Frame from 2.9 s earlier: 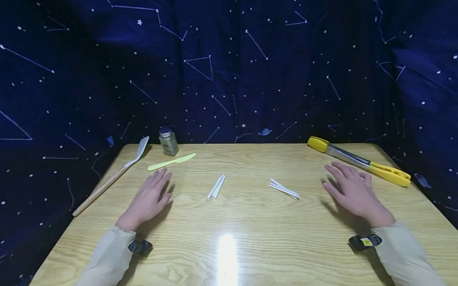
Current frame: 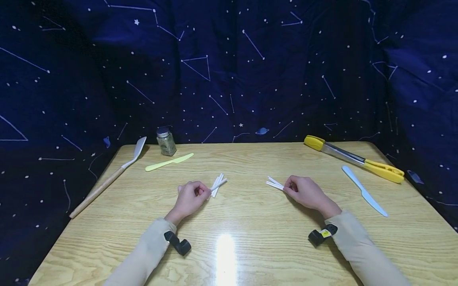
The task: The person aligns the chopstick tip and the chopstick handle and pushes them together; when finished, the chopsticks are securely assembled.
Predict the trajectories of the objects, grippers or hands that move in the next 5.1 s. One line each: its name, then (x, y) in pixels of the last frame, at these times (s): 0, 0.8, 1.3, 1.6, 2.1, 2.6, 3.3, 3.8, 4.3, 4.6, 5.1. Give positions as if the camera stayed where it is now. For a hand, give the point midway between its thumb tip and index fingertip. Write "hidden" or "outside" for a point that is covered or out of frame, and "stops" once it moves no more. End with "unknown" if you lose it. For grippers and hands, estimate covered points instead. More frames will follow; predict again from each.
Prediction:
white chopstick handle: (217, 186) (215, 182) (219, 180) (225, 181) (237, 186) (243, 190) (243, 189) (243, 191) (243, 192) stops
white chopstick tip: (279, 186) (279, 185) (280, 179) (282, 177) (287, 174) (277, 178) (277, 180) (276, 181) stops
left hand: (214, 192) (213, 187) (216, 188) (221, 188) (232, 193) (237, 195) (237, 195) (236, 197) stops
right hand: (289, 188) (289, 187) (290, 184) (289, 184) (286, 179) (278, 179) (278, 180) (276, 182) stops

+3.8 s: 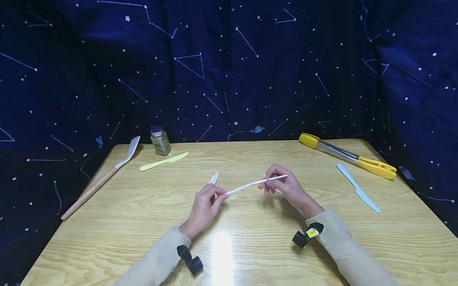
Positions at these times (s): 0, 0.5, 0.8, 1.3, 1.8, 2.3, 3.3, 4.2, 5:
white chopstick handle: (238, 189) (238, 190) (238, 190) (239, 193) (240, 193) (241, 193) (239, 223) (210, 197) (189, 190)
white chopstick tip: (270, 179) (270, 179) (271, 179) (271, 182) (270, 183) (271, 182) (254, 191) (213, 167) (196, 164)
right hand: (271, 180) (271, 181) (272, 180) (271, 183) (270, 184) (269, 184) (258, 192) (276, 177) (275, 184)

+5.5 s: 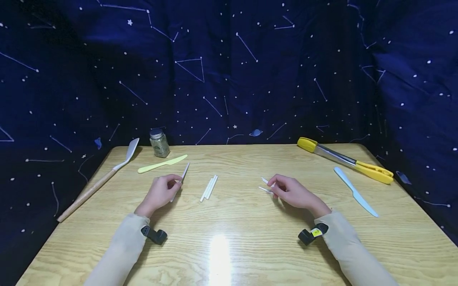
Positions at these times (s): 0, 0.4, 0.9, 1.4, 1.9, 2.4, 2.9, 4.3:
white chopstick handle: (207, 189) (207, 189) (207, 189) (207, 189) (207, 189) (209, 188) (209, 188) (223, 183)
white chopstick tip: (267, 190) (267, 190) (267, 190) (267, 190) (268, 191) (268, 191) (268, 191) (278, 175)
left hand: (186, 181) (186, 184) (186, 185) (194, 187) (208, 198) (208, 199) (208, 199) (216, 194)

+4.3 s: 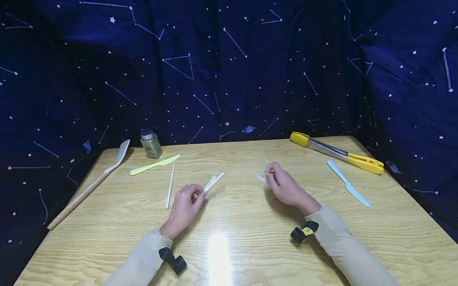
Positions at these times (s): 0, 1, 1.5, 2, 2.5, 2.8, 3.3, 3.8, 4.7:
white chopstick handle: (214, 182) (229, 191) (231, 192) (232, 194) (232, 195) stops
white chopstick tip: (271, 171) (261, 175) (261, 176) (262, 177) stops
left hand: (211, 193) (222, 200) (225, 201) (226, 203) (226, 203) (227, 203) (227, 203) (227, 205) (229, 206)

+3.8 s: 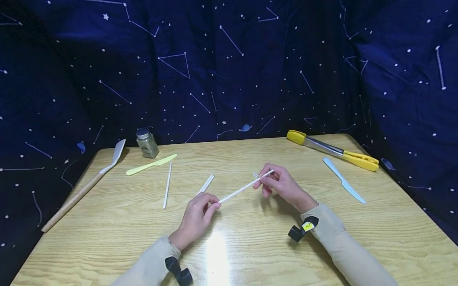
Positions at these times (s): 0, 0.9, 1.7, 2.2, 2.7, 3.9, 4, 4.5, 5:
white chopstick handle: (230, 196) (232, 197) (237, 213) (231, 226) (228, 226) (188, 194) (185, 193) (178, 196) (175, 190)
white chopstick tip: (260, 179) (261, 178) (256, 183) (247, 192) (240, 187) (188, 170) (185, 169) (178, 169) (188, 175)
left hand: (224, 204) (227, 205) (240, 216) (242, 214) (238, 206) (196, 181) (192, 181) (186, 185) (184, 184)
right hand: (265, 179) (265, 179) (260, 183) (251, 192) (251, 185) (270, 171) (270, 172) (271, 173) (269, 181)

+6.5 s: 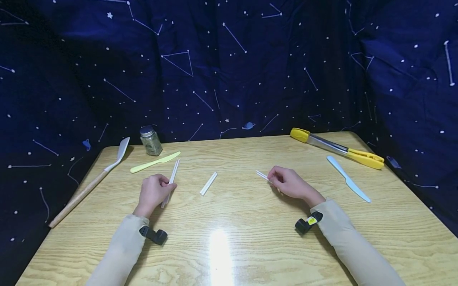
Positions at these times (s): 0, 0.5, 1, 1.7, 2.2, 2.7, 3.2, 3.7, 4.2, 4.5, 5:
white chopstick handle: (208, 183) (208, 183) (208, 183) (208, 182) (209, 184) (208, 184) (208, 185) (210, 185) (211, 185) (211, 178) (217, 175)
left hand: (177, 184) (176, 177) (201, 186) (210, 192) (211, 192) (211, 192) (210, 193) (210, 194) (207, 193) (209, 187) (213, 184)

